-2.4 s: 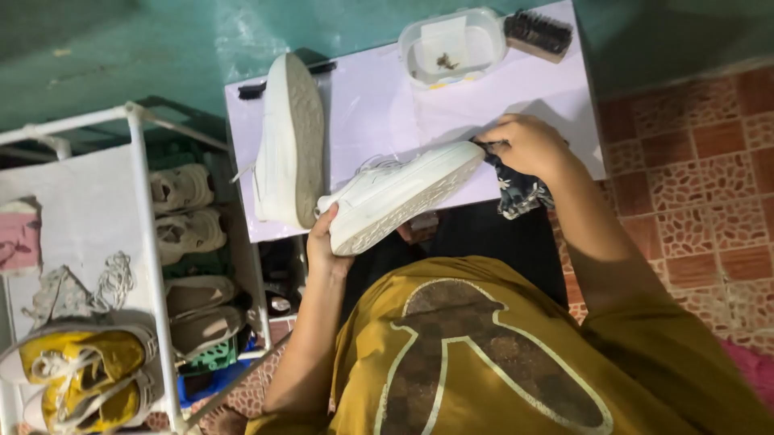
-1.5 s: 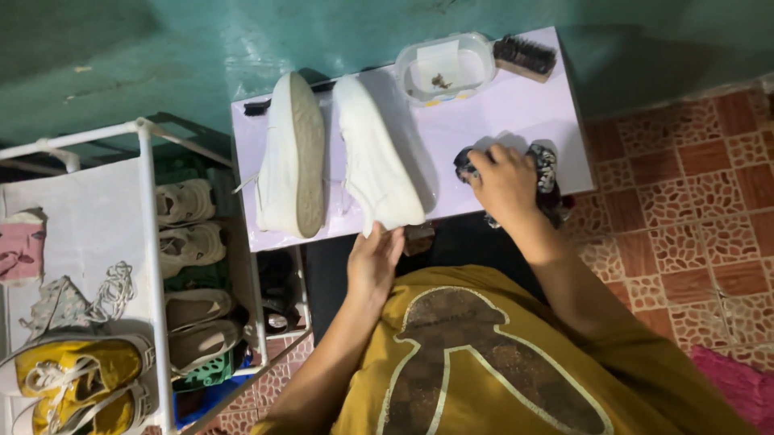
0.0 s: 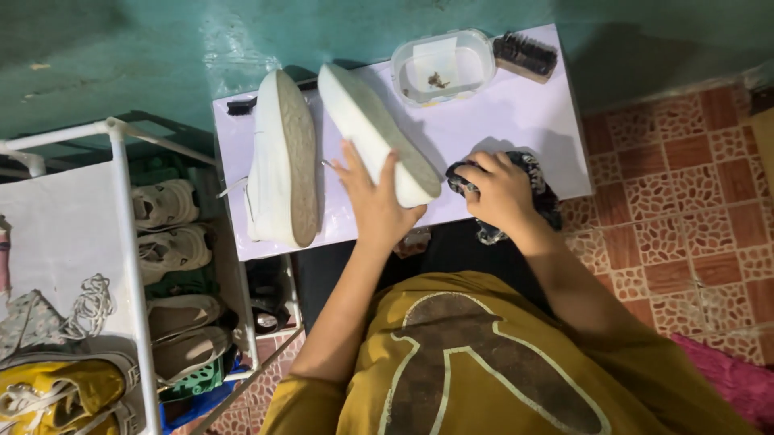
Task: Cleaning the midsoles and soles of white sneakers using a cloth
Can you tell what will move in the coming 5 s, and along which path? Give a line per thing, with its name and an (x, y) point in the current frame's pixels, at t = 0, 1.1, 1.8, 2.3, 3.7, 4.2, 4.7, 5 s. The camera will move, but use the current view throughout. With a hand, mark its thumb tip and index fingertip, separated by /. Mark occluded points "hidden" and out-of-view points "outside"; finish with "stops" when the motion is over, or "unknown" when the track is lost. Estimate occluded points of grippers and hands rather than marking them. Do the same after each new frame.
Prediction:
white sneaker: (377, 135) (360, 156) (355, 157) (356, 158) (354, 161) (354, 165) (365, 183) (363, 183)
dark patterned cloth: (510, 191) (467, 216) (447, 226) (438, 224) (429, 218) (424, 218) (412, 215) (409, 207)
left hand: (427, 201)/(395, 150) (424, 218)/(382, 173) (423, 239)/(366, 158) (420, 223)/(363, 166) (417, 230)/(363, 168) (416, 234)/(364, 172) (382, 182)/(348, 143) (382, 187)/(338, 149)
right hand: (468, 186)/(459, 175) (426, 200)/(410, 191) (413, 203)/(409, 196) (410, 197)/(406, 192) (403, 183)/(391, 174) (397, 181)/(385, 171) (394, 178)/(377, 169) (382, 172)/(376, 163)

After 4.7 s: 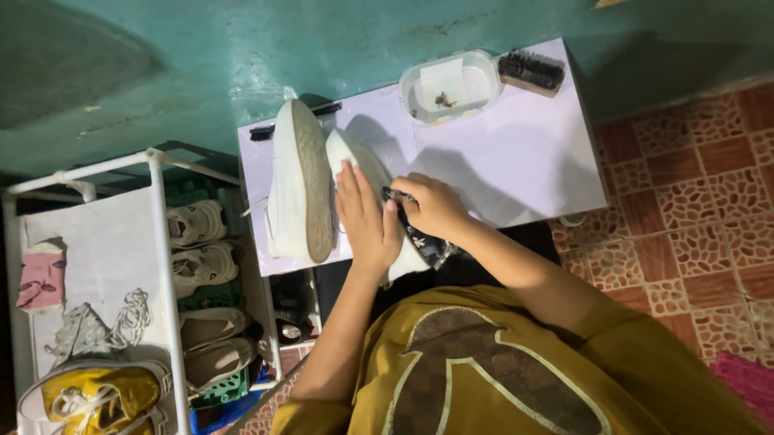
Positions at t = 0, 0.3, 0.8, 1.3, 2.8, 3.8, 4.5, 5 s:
dark patterned cloth: (423, 232) (419, 225) (413, 221) (398, 201) (422, 206) (395, 174) (482, 238) (389, 176)
left hand: (391, 202)/(359, 166) (392, 207)/(350, 172) (399, 211)/(351, 172) (393, 209)/(350, 172) (396, 223)/(349, 172) (399, 223)/(349, 170) (394, 225)/(346, 172) (393, 222)/(343, 172)
right hand: (404, 197)/(388, 188) (393, 192)/(387, 183) (379, 186)/(371, 175) (364, 169)/(356, 160) (392, 177)/(383, 173) (352, 132)/(349, 136) (436, 226)/(422, 220) (348, 139)/(335, 129)

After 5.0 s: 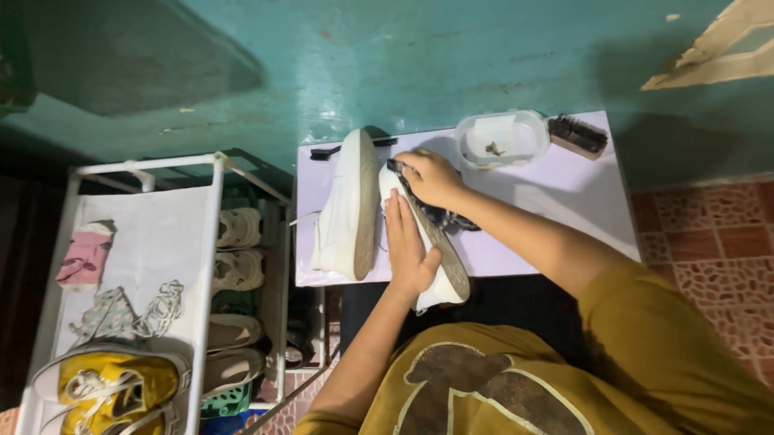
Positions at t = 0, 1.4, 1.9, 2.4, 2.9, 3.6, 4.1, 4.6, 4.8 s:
dark patterned cloth: (435, 205) (475, 268) (438, 190) (431, 218) (488, 295) (427, 196) (448, 209) (499, 295) (472, 291)
left hand: (438, 247)/(401, 194) (439, 248)/(400, 196) (436, 249)/(399, 198) (427, 241)/(396, 201) (429, 235)/(399, 199) (430, 240)/(403, 201) (431, 239)/(403, 202) (432, 240)/(406, 200) (420, 241)/(406, 204)
right hand: (404, 167)/(393, 157) (453, 237)/(449, 219) (410, 164)/(395, 152) (415, 198)/(405, 190) (468, 287)/(456, 285) (413, 174)/(399, 167) (424, 176)/(418, 170) (473, 267)/(464, 256) (457, 267)/(448, 256)

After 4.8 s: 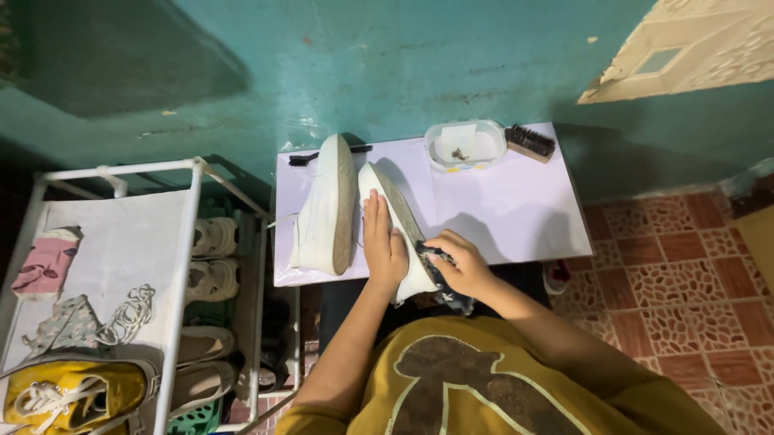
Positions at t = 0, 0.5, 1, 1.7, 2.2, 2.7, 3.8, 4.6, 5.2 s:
white sneaker: (397, 232) (400, 239) (399, 234) (394, 230) (397, 226) (391, 230) (390, 225) (388, 214) (394, 215)
dark patterned cloth: (445, 275) (419, 232) (436, 243) (435, 249) (489, 256) (408, 168) (394, 203) (378, 170) (394, 177)
left hand: (395, 231)/(382, 196) (393, 237)/(368, 203) (385, 228)/(357, 204) (382, 228)/(367, 201) (430, 258)/(434, 253) (455, 272)/(458, 262) (450, 264)/(459, 262) (440, 260)/(444, 264) (444, 261)/(443, 261)
right hand: (430, 254)/(422, 244) (395, 211)/(384, 207) (410, 217)/(404, 206) (407, 252)/(400, 247) (474, 218)/(470, 215) (349, 186)/(352, 179) (374, 220)/(372, 216) (350, 148)/(344, 147) (374, 145)/(370, 151)

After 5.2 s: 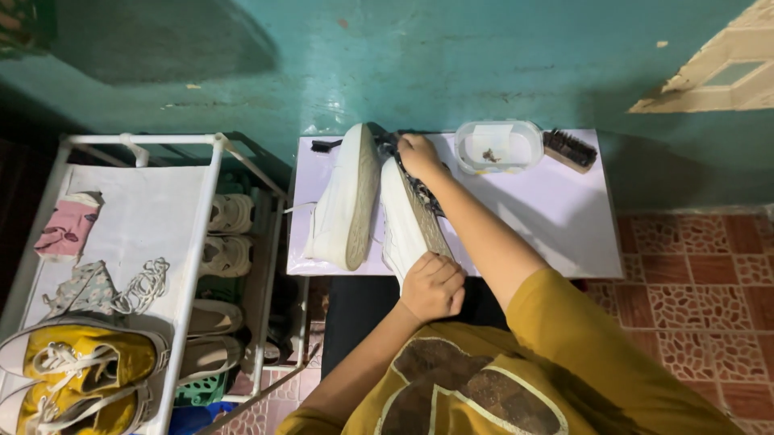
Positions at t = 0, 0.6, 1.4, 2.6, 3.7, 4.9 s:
white sneaker: (414, 225) (406, 234) (413, 241) (422, 260) (441, 261) (438, 251)
dark patterned cloth: (416, 176) (475, 263) (465, 256) (534, 272) (515, 304) (481, 275)
left hand: (462, 281)/(460, 280) (467, 293)/(479, 283) (439, 185)/(426, 153) (410, 203)/(430, 180) (412, 202)/(429, 190) (438, 287)/(423, 225)
right hand: (399, 141)/(394, 147) (448, 230)/(447, 233) (407, 260)/(407, 251) (522, 242)/(527, 232) (474, 301)/(475, 272) (465, 270)/(473, 243)

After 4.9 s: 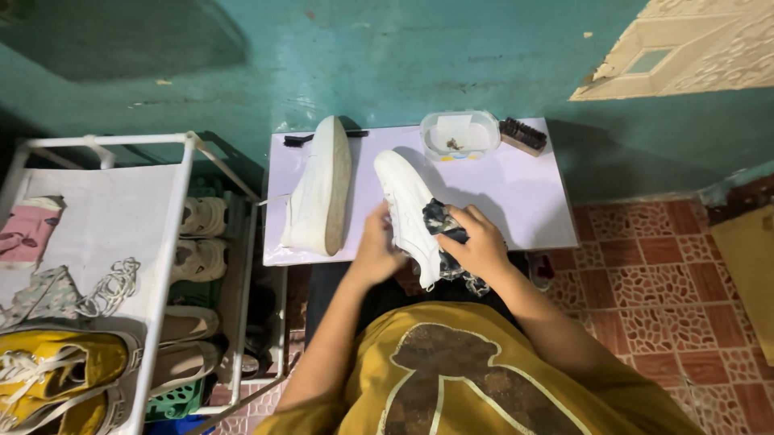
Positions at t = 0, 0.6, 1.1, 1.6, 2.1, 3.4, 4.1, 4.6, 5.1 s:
white sneaker: (411, 215) (393, 219) (387, 218) (383, 221) (388, 215) (377, 189) (380, 200) stops
white sneaker: (318, 190) (318, 190) (318, 190) (318, 190) (318, 190) (334, 204) (335, 211) stops
dark patterned cloth: (452, 239) (443, 248) (422, 215) (433, 257) (443, 214) (415, 178) (414, 197) (409, 211) (406, 201)
left hand: (413, 251)/(397, 195) (393, 229)/(379, 166) (396, 221)/(345, 191) (396, 211)/(340, 186) (306, 222)/(267, 197) (403, 233)/(401, 212) (400, 239)/(399, 220) (408, 253)/(411, 237) (409, 251)/(413, 239)
right hand: (438, 235)/(443, 210) (414, 227)/(427, 212) (392, 187)/(398, 180) (404, 222)/(405, 218) (414, 193)/(422, 180) (404, 152)/(412, 140) (403, 165)/(409, 163) (391, 188)/(388, 178) (392, 178)/(394, 164)

